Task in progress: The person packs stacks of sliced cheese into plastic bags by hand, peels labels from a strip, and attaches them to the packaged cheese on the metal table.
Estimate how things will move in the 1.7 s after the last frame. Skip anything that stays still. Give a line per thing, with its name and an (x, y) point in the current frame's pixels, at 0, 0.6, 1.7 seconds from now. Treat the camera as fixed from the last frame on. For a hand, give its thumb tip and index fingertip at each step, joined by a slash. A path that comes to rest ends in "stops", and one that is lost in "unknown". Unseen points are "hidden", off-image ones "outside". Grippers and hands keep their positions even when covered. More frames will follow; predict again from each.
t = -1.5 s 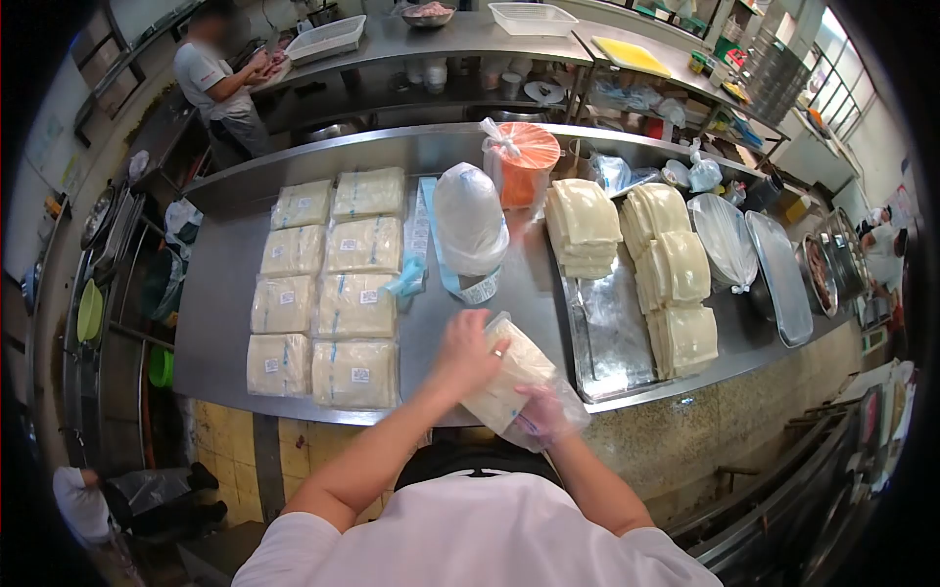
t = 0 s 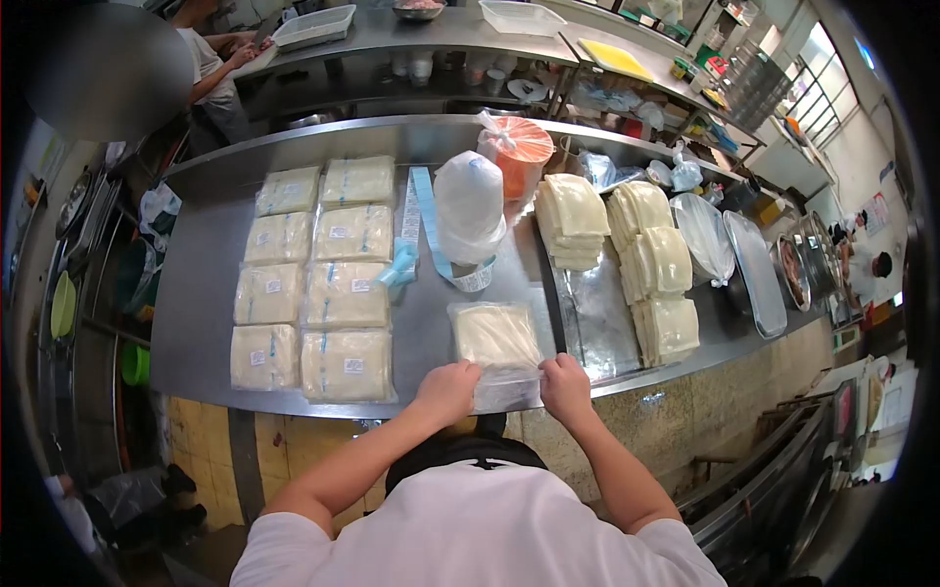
stack of sliced cheese in clear plastic bag: (495, 339) (500, 348) (494, 369)
left hand: (467, 390)/(471, 382) (486, 382)/(487, 376) (454, 324)/(448, 323)
right hand: (547, 375)/(544, 371) (498, 398)/(492, 375) (454, 385)/(469, 346)

